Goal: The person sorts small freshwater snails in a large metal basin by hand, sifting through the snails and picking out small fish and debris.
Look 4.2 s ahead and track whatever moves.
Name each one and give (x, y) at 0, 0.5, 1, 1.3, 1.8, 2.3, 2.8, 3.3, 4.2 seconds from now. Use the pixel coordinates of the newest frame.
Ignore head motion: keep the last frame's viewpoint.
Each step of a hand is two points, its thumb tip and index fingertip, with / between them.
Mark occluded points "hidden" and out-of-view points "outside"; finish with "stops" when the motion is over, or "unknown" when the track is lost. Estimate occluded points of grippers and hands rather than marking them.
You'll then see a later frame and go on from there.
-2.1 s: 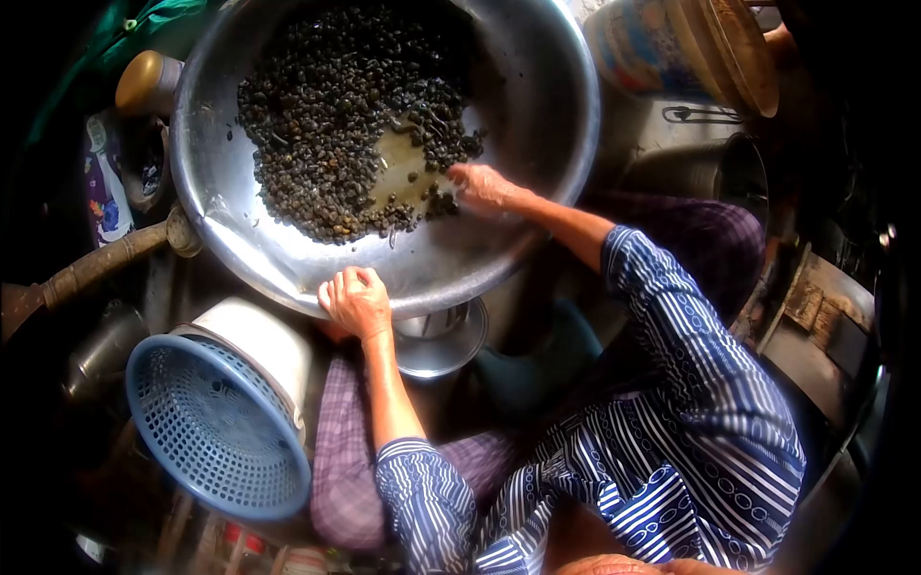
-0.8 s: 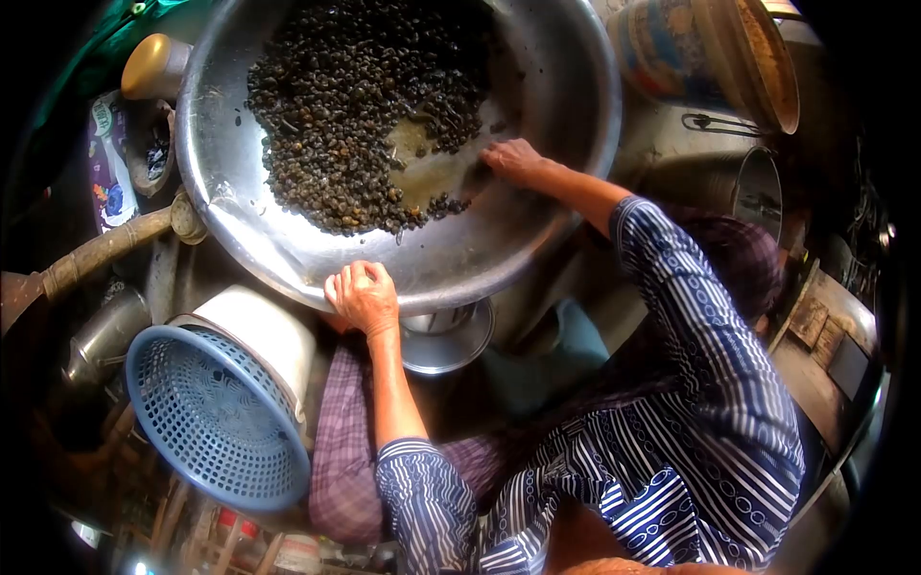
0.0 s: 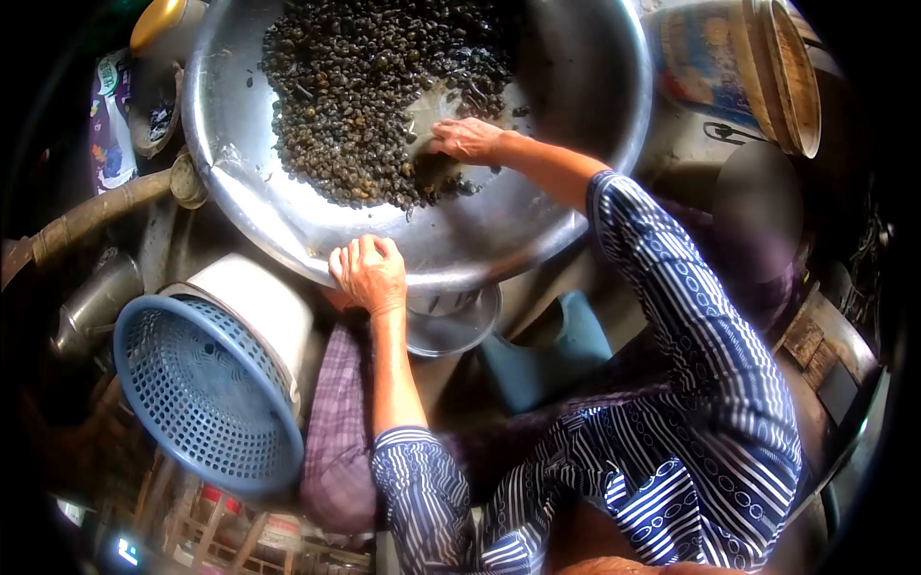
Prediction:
small dark fish: hidden hidden hidden hidden (480, 151) (480, 151) (480, 151) (477, 162) (486, 189)
left hand: (375, 238)/(375, 245) (380, 230)/(380, 237) (380, 229)/(380, 238) (379, 229)/(379, 239) (380, 228)/(380, 238) (434, 200)/(441, 194) (439, 186)/(442, 174) (460, 163)/(465, 151) (484, 181)/(485, 183)
right hand: (446, 139)/(432, 138) (506, 166)/(505, 152) (420, 196)/(421, 179) (458, 168)/(458, 150) (399, 212)/(397, 190) (448, 173)/(433, 162) (500, 132)/(481, 124) (494, 153)/(478, 146) (492, 187)/(496, 185)

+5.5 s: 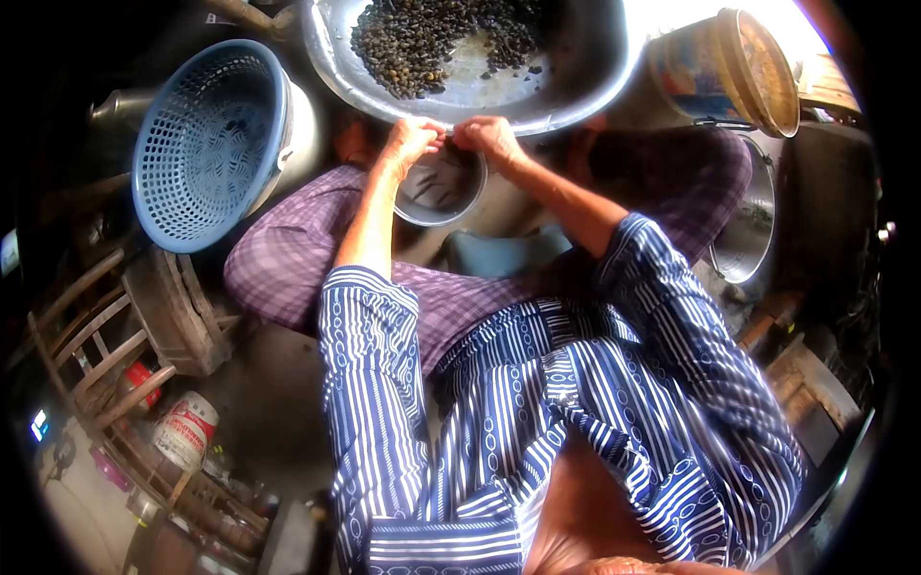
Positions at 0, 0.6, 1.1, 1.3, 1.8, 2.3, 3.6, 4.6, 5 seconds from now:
large metal basin: (468, 26) (480, 18) (483, 23) (485, 26) (486, 30) (487, 30) (481, 17) (492, 18) (490, 13)
small dark fish: hidden hidden hidden hidden hidden (502, 48) (421, 139) hidden hidden
left hand: (435, 134)/(446, 132) (396, 94)/(366, 117) (361, 75)/(337, 82) (353, 62)/(331, 71) (352, 64)/(332, 75) (352, 65)/(331, 78) (352, 59)/(331, 72) (358, 58)/(332, 42) (525, 94)/(533, 93)
right hand: (464, 131)/(456, 133) (576, 80)/(573, 78) (527, 118)/(532, 119) (519, 94)/(514, 92) (539, 39)/(538, 37) (499, 52)/(506, 48) (442, 146)/(430, 143) (468, 83)/(460, 82) (555, 70)/(541, 62)

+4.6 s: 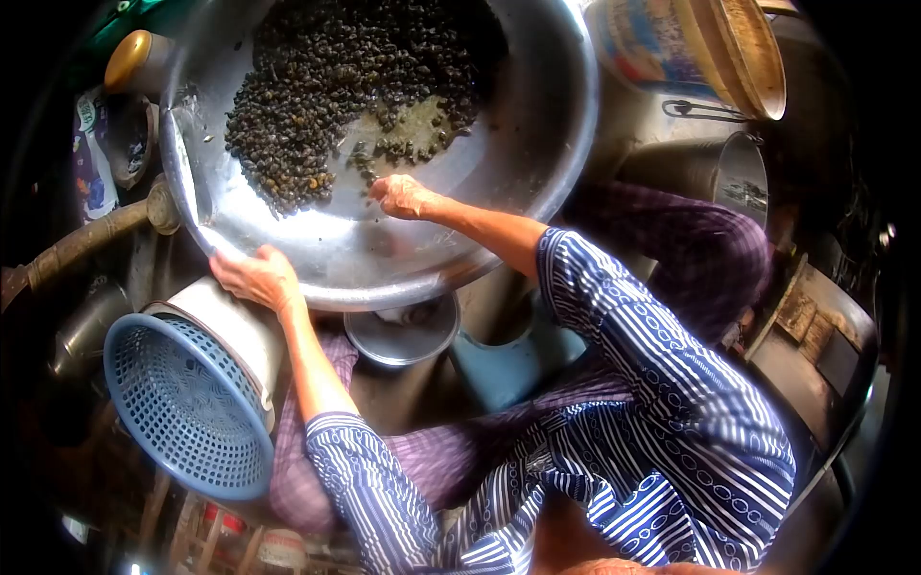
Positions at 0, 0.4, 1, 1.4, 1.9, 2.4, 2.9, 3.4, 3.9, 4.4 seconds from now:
large metal basin: (380, 112) (375, 115) (375, 115) (375, 115) (375, 115) (375, 115) (375, 115) (384, 101) (389, 87) (378, 100)
small dark fish: hidden hidden (450, 142) (464, 180) (465, 202) (421, 247) (402, 304) hidden hidden hidden
left hand: (255, 250)/(217, 250) (452, 184)/(460, 175) (434, 158)/(442, 141) (451, 179)/(459, 174) (461, 203)/(469, 199) (416, 258)/(425, 259) (388, 297)/(395, 296) (351, 267)/(349, 269) stops
right hand: (384, 203)/(374, 200) (477, 134)/(458, 126) (471, 147)/(457, 143) (468, 171)/(468, 172) (471, 202)/(475, 201) (423, 244)/(428, 235) (409, 301)/(400, 293) (493, 99)/(500, 76) (364, 132)/(352, 96) (482, 145)/(471, 121)

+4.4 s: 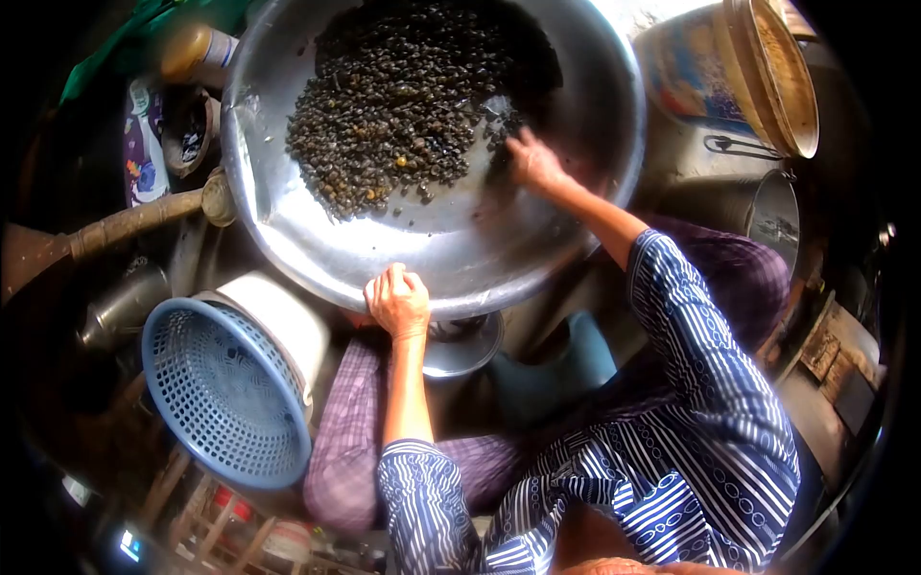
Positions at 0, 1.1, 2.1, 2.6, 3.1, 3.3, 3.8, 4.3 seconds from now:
large metal basin: (432, 126) (429, 120) (418, 126) (425, 122) (421, 119) (421, 121) (410, 139) (408, 141)
pale scrap of debris: hidden hidden hidden (409, 158) (418, 143) (414, 156) (287, 262) (270, 380)
right hand: (516, 166)/(508, 142) (520, 91)/(515, 69) (400, 129)/(399, 128) (414, 154)/(410, 154) (414, 149)/(418, 153) (412, 161)/(409, 165) (253, 330)/(253, 330) (226, 298)/(214, 292)

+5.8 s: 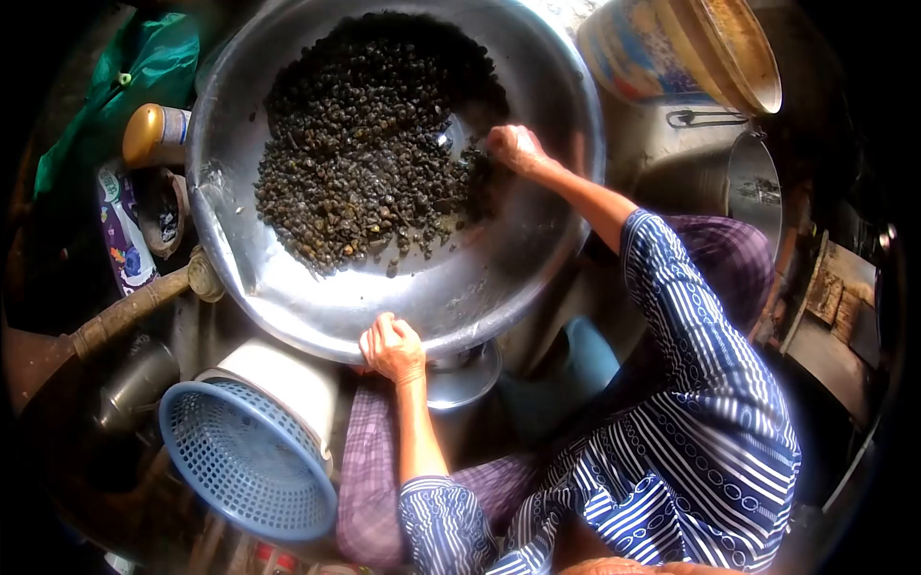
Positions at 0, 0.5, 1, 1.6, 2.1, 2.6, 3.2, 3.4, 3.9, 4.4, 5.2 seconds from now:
right hand: (492, 145)/(490, 144) (455, 145)/(455, 144) (339, 284)/(330, 273) (458, 198)/(456, 196) (486, 180)/(483, 174) (482, 182)/(480, 175) (268, 449)/(241, 438) (287, 366)/(263, 364) (447, 179)/(449, 155) (438, 143)/(438, 118) (401, 168)/(390, 143)

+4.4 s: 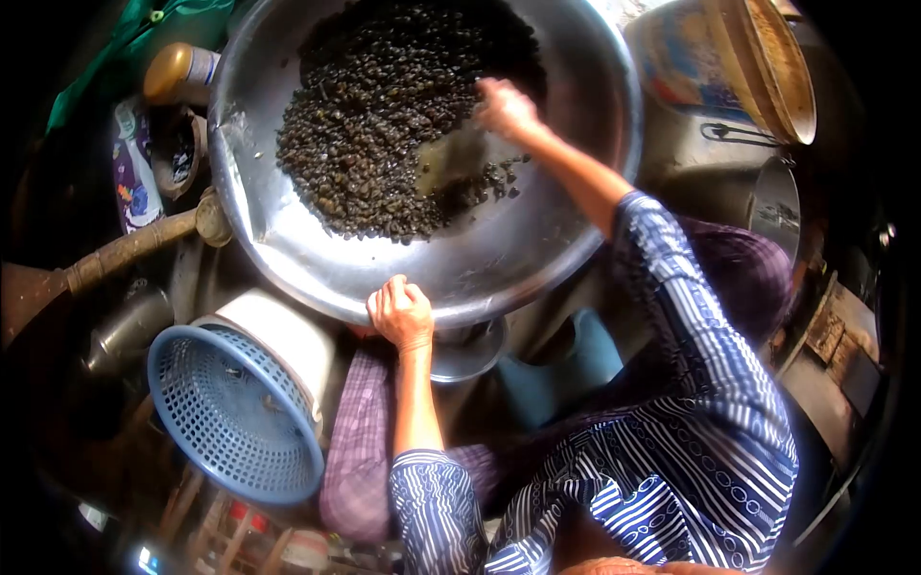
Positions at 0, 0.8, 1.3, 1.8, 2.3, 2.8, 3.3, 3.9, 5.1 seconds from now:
large metal basin: (424, 132) (437, 116) (435, 115) (438, 133) stops
small dark fish: hidden hidden hidden hidden (524, 170) (520, 178) (518, 198) (509, 203) hidden
left hand: (401, 284)/(403, 280) (402, 284)/(405, 280) (402, 283)/(405, 279) (364, 269)/(368, 265) (503, 215)/(508, 204) (514, 198)/(520, 182) (512, 211)/(520, 196) (508, 209)/(515, 207) (393, 302)/(379, 305)
right hand: (476, 112)/(479, 87) (436, 131)/(428, 104) (548, 81)/(532, 62) (546, 141)/(530, 143) (542, 154)/(531, 155) (539, 173)/(529, 177) (539, 189)/(528, 194) (515, 205)/(518, 206) (483, 264)/(480, 256)

